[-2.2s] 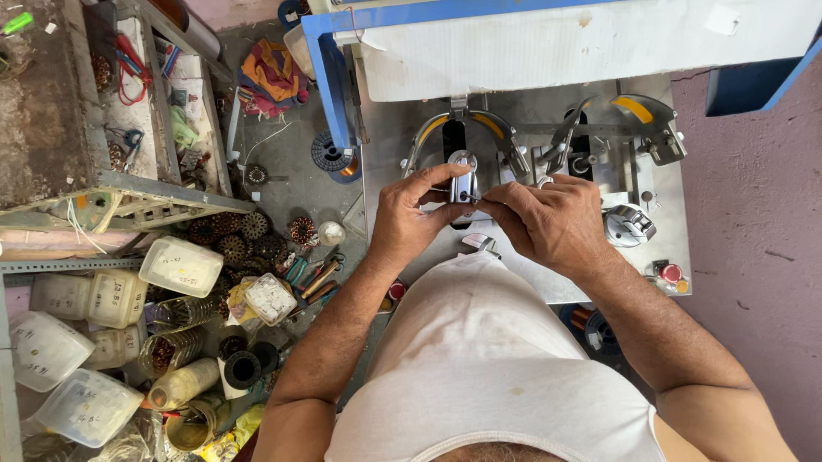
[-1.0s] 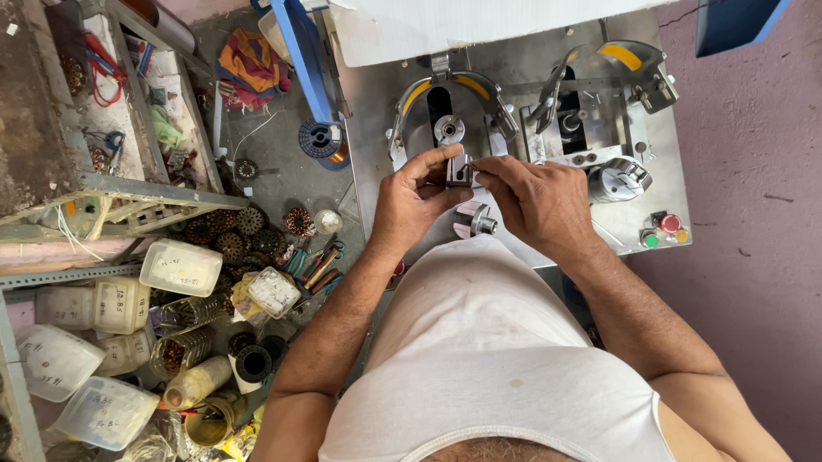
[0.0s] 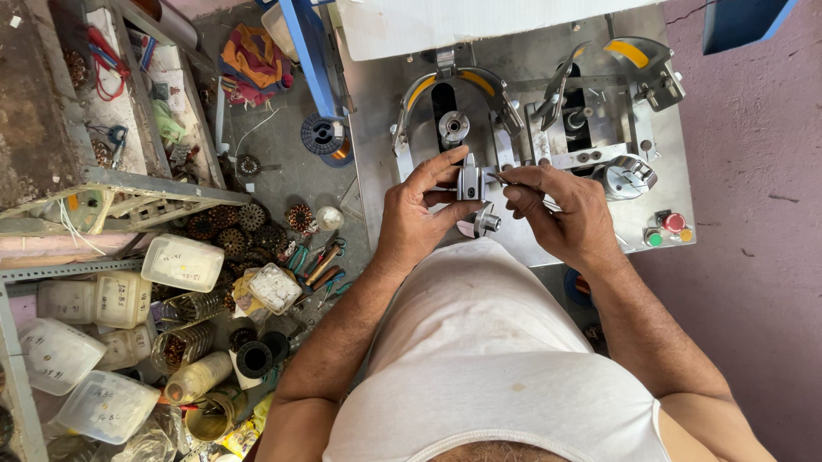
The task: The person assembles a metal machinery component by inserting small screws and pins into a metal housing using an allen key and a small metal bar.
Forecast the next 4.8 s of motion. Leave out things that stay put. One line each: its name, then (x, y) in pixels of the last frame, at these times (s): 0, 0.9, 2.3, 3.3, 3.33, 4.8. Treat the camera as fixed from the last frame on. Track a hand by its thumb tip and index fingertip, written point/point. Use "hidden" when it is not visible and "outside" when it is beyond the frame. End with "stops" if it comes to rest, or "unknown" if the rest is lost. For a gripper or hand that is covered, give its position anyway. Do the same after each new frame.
small slotted steel block: (470, 181) (472, 180) (464, 184) (476, 220) (476, 219) (474, 212)
left hand: (481, 206)/(465, 150) (479, 207)/(470, 158) (475, 197)/(459, 160) (489, 242)/(470, 201) (488, 240)/(470, 200) (480, 233)/(465, 191)
right hand: (507, 193)/(507, 175) (511, 201)/(507, 182) (484, 208)/(483, 183) (502, 238)/(495, 221) (504, 234)/(497, 220) (486, 230)/(482, 193)

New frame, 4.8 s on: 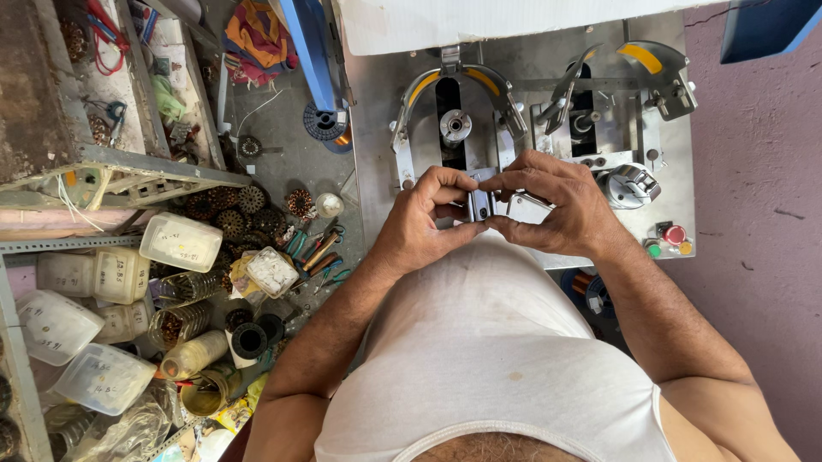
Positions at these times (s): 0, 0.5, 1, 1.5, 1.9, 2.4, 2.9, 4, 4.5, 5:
small slotted steel block: (479, 205) (480, 206) (480, 204) (481, 204) (481, 202) (480, 197) (478, 195) (478, 196) (473, 192) (472, 186)
left hand: (484, 227)/(470, 183) (483, 229)/(470, 183) (484, 229)/(471, 184) (483, 228)/(472, 185) (483, 226)/(471, 181) (483, 221)/(470, 177) (483, 220)/(469, 176) (483, 218)/(471, 176) (481, 216)/(467, 173) (483, 207)/(467, 166)
right hand: (490, 224)/(488, 185) (490, 226)/(489, 184) (491, 226)/(488, 182) (492, 224)/(489, 182) (493, 225)/(489, 180) (532, 180)/(511, 161) (516, 197)/(490, 189) (513, 189)/(481, 200) (515, 197)/(481, 193) (506, 199)/(485, 182)

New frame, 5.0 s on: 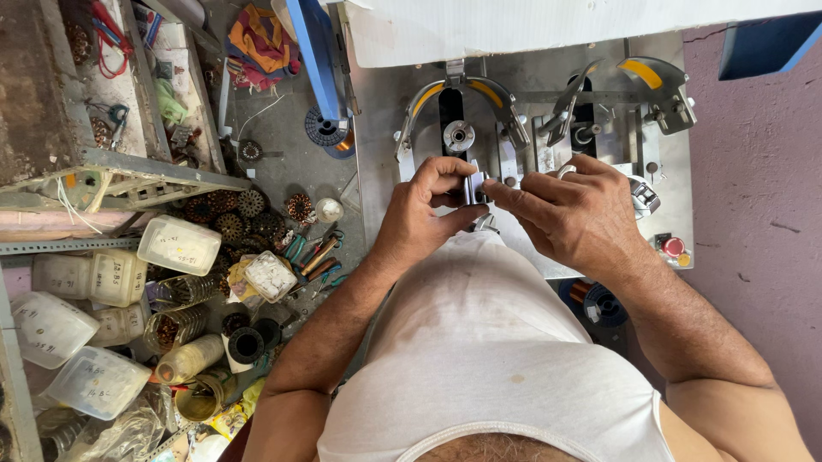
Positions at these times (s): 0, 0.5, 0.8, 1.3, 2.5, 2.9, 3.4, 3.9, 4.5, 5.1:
small slotted steel block: (474, 189) (471, 179) (478, 173) (477, 175) (485, 198) (478, 195) (481, 194) (465, 198) (439, 204) (446, 214)
small dark allen key: hidden hidden hidden (503, 180) hidden hidden hidden (533, 177) (543, 201) (553, 225)
left hand: (485, 210)/(470, 169) (485, 198)/(473, 155) (492, 198)/(479, 150) (491, 204)/(481, 151) (497, 226)/(493, 175) (493, 223)/(486, 175) (499, 219)/(486, 171) (476, 214)/(474, 179) (426, 198)/(432, 181) (424, 203)/(447, 194)
right hand: (508, 203)/(487, 185) (508, 202)/(483, 176) (513, 189)/(514, 158) (519, 182)/(523, 171) (509, 203)/(495, 190) (516, 193)/(491, 191) (528, 196)/(496, 191) (546, 182)/(552, 177) (523, 223)/(525, 215) (497, 225)/(501, 230)

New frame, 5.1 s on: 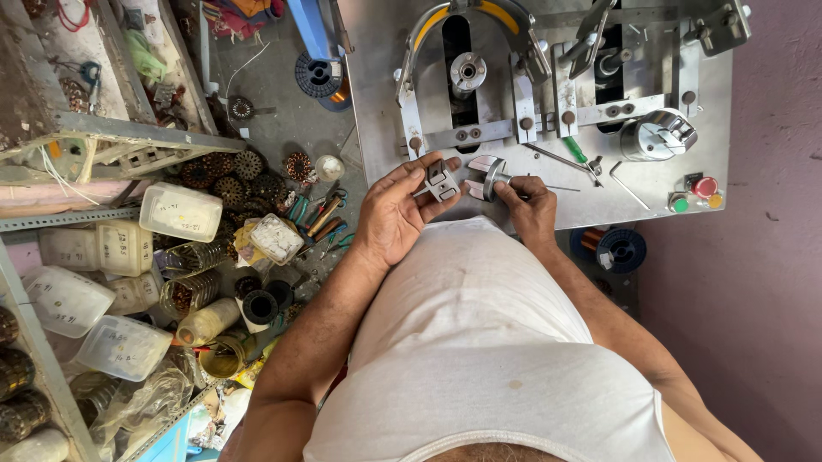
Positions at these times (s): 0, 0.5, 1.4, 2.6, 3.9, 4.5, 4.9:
small slotted steel block: (441, 181) (442, 183) (448, 168) (439, 154) hidden hidden hidden
round flanged steel housing: (487, 178) (491, 187) (485, 171) (480, 158) (434, 182) (421, 203) (426, 198)
left hand: (415, 170)/(440, 158) (422, 176)/(431, 162) (454, 190)/(455, 151) (438, 168)/(441, 138) (386, 124)/(411, 158) (427, 140)/(424, 176) (427, 142)/(422, 176)
right hand: (499, 186)/(504, 191) (517, 192)/(514, 191) (531, 180)/(537, 175) (527, 174)/(531, 162) (430, 211)/(431, 187) (555, 178)/(555, 170) (581, 191)/(585, 181)

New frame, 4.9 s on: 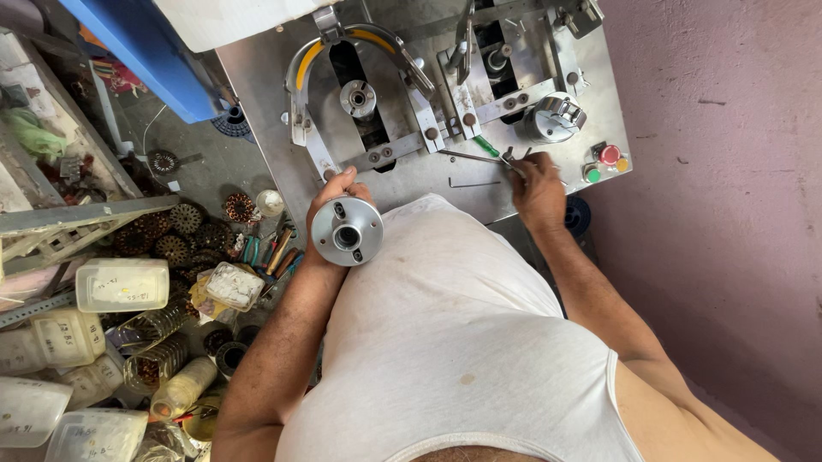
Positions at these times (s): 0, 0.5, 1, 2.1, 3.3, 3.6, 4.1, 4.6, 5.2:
round flanged steel housing: (347, 231) (365, 222) (381, 222) (394, 248) (363, 192) (368, 186) (384, 203) (391, 217) (414, 179)
left hand: (348, 169)/(351, 203) (352, 172)/(356, 185) (355, 174)/(379, 173) (374, 183)/(389, 216) (326, 148)/(348, 158) (324, 148)/(345, 156) (357, 161)/(377, 169) (367, 159)/(389, 171) (381, 184)/(401, 138)
right hand: (512, 176)/(514, 166) (539, 168)/(537, 154) (395, 211)/(366, 200) (421, 252)/(402, 245) (404, 217)/(367, 216) (418, 221)/(374, 213) (437, 234)/(382, 236) (418, 246)/(411, 218) (436, 192)/(431, 149)

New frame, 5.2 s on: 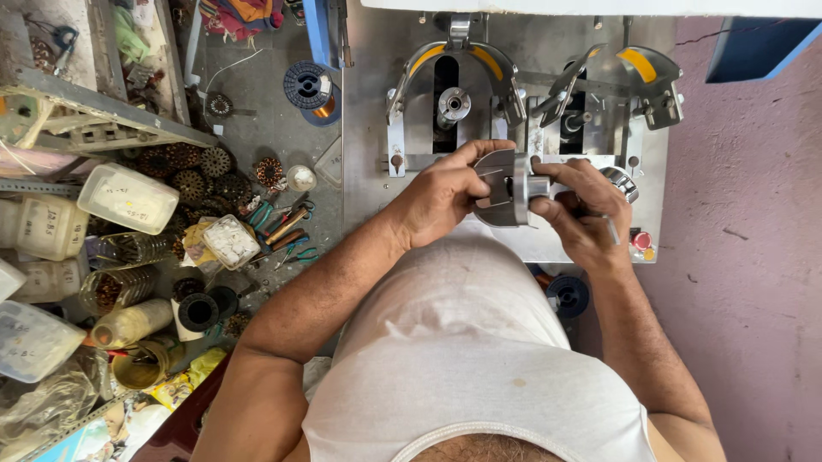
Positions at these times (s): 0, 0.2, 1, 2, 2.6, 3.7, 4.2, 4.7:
round flanged steel housing: (511, 187) (539, 190) (525, 180) (503, 185) (494, 187) (499, 192) (492, 175) (484, 153)
large silver allen key: (611, 230) (648, 220) (639, 232) (585, 256) (591, 218) (624, 182) (577, 196) (556, 139)
black socket-head bolt: hidden (596, 196) (577, 176) (532, 188) (503, 189) (516, 191) (507, 172) (497, 150)
left hand: (483, 181)/(512, 148) (511, 203)/(524, 150) (506, 189)/(517, 164) (478, 193)/(496, 153) (467, 186)/(498, 155) (472, 198)/(495, 162) (468, 179)/(494, 132) (461, 154)/(481, 115)
right hand: (529, 207)/(537, 167) (562, 206)/(571, 164) (548, 198)/(561, 150) (531, 214)/(541, 185) (596, 233)/(598, 226) (599, 196)/(624, 168) (562, 188)/(577, 170) (523, 156)/(538, 143)

